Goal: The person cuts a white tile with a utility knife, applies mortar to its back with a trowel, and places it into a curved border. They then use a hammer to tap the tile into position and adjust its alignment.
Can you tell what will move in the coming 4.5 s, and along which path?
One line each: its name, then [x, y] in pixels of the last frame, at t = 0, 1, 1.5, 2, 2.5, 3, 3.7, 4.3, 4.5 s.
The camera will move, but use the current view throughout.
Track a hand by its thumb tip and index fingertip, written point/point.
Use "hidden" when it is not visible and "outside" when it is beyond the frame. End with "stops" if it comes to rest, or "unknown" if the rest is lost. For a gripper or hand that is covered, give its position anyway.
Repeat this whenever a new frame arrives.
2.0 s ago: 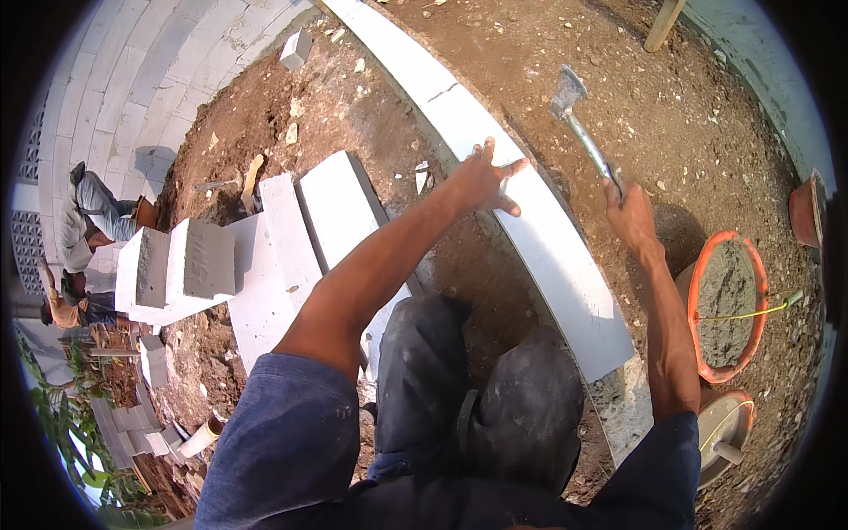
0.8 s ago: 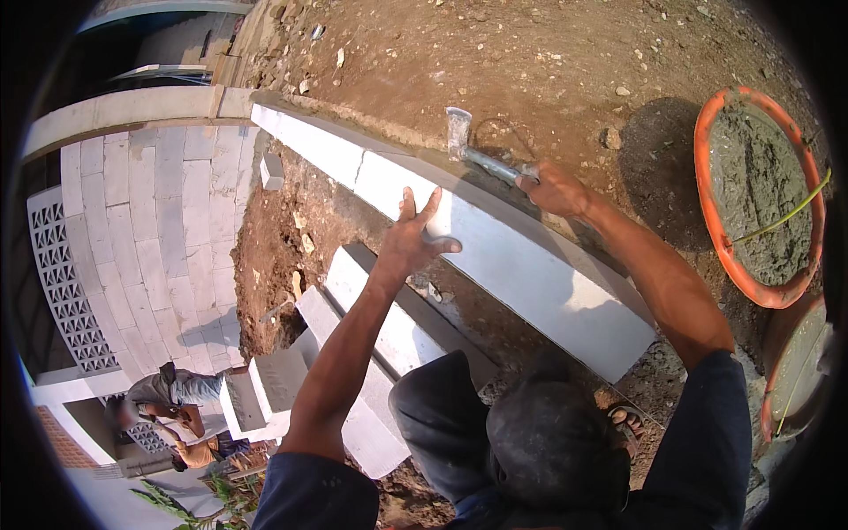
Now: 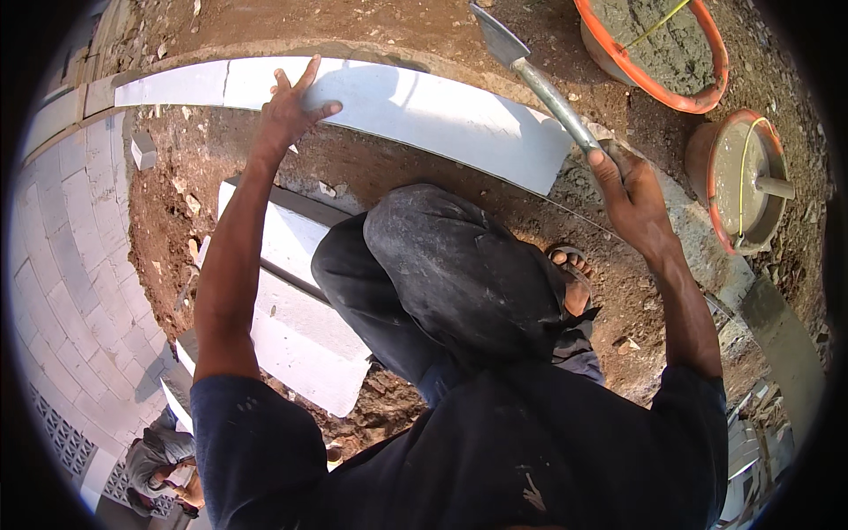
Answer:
metal-handled hatchet hammer: [541, 87] [543, 68] [518, 92] [489, 52] [403, 20] [347, 23] [313, 40] [487, 95] [496, 131]
left hand: [343, 110]/[317, 60] [329, 117]/[314, 67] [321, 131]/[308, 75] [323, 132]/[311, 74] [330, 127]/[314, 74] [332, 130]/[316, 77] [336, 125]/[319, 75] [344, 111]/[327, 62] [340, 110]/[323, 62]
right hand: [588, 154]/[589, 170] [591, 126]/[592, 149] [558, 114]/[569, 132] [513, 70]/[530, 89] [430, 42]/[441, 52] [367, 47]/[385, 51] [350, 46]/[361, 47] [537, 158]/[537, 158] [514, 207]/[520, 191]

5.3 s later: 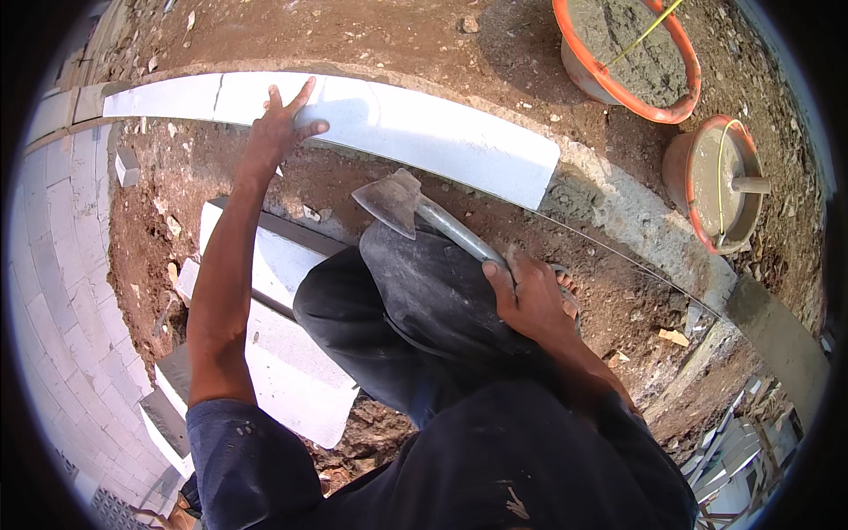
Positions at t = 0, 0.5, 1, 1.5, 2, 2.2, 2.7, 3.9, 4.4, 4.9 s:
metal-handled hatchet hammer: [440, 219] [538, 173] [529, 156] [518, 175] [553, 184] [599, 173] [601, 176] [467, 139] [362, 97] [390, 74]
left hand: [328, 129]/[312, 79] [401, 114]/[361, 80] [325, 111]/[330, 128] [322, 118]/[318, 133] [355, 113]/[335, 120] [369, 113]/[354, 124] [411, 134]/[373, 138] [400, 120]/[363, 132] [400, 118]/[359, 132] [396, 121]/[355, 135]
right hand: [488, 265]/[496, 255] [563, 231]/[566, 246] [557, 230]/[563, 243] [536, 242]/[548, 235] [561, 247]/[568, 256] [600, 234]/[601, 243] [601, 231]/[595, 244] [496, 195]/[512, 201] [408, 120]/[441, 126] [443, 156]/[451, 167]

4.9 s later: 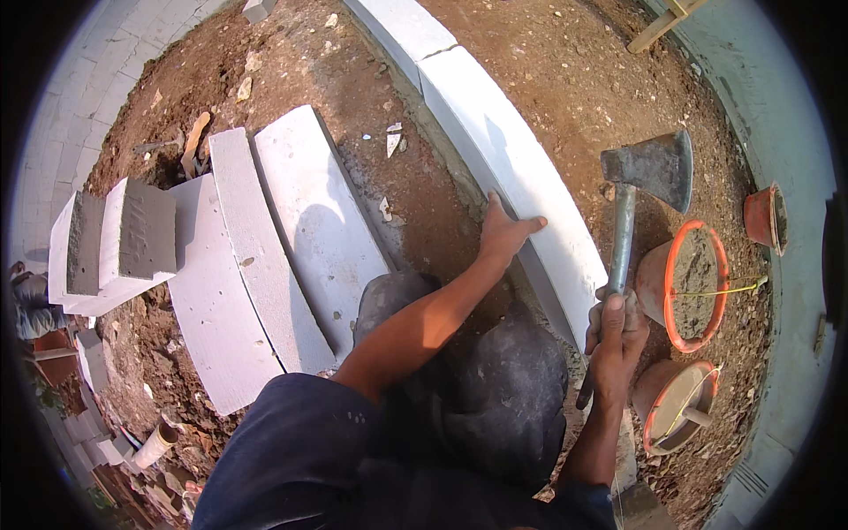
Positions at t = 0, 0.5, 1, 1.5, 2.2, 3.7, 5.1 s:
metal-handled hatchet hammer: [625, 219] [602, 207] [572, 219] [631, 335] [631, 225] [487, 105] [640, 250]
left hand: [538, 218]/[489, 192] [515, 165]/[483, 155] [515, 166]/[484, 153] [515, 171]/[482, 169] [531, 221]/[512, 213] [536, 226]/[520, 221] [540, 223]/[518, 215]
right hand: [616, 294]/[595, 298] [596, 291]/[584, 297] [571, 288]/[565, 290] [610, 383]/[599, 379] [632, 278]/[623, 289] [540, 135]/[537, 131] [638, 292]/[639, 294]

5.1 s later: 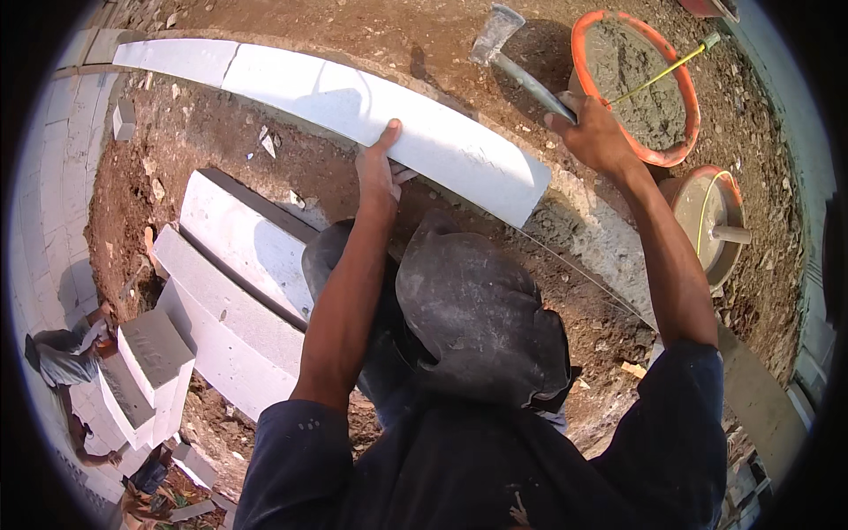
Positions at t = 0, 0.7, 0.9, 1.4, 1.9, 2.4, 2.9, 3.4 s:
metal-handled hatchet hammer: [519, 77] [442, 36] [360, 61] [279, 291] stops
left hand: [397, 125]/[390, 127] [332, 295]/[345, 290] [353, 380]/[369, 381] [454, 483]/[440, 459] [394, 497]/[383, 479] [288, 433]/[281, 435] [389, 486]/[380, 477] [486, 499]/[486, 492]
right hand: [550, 122]/[560, 122] [500, 62]/[522, 62] [468, 130]/[490, 120] [350, 342]/[365, 327] [515, 420]/[524, 406] [513, 519]/[530, 506] [548, 518]/[555, 515] [657, 463]/[658, 462]

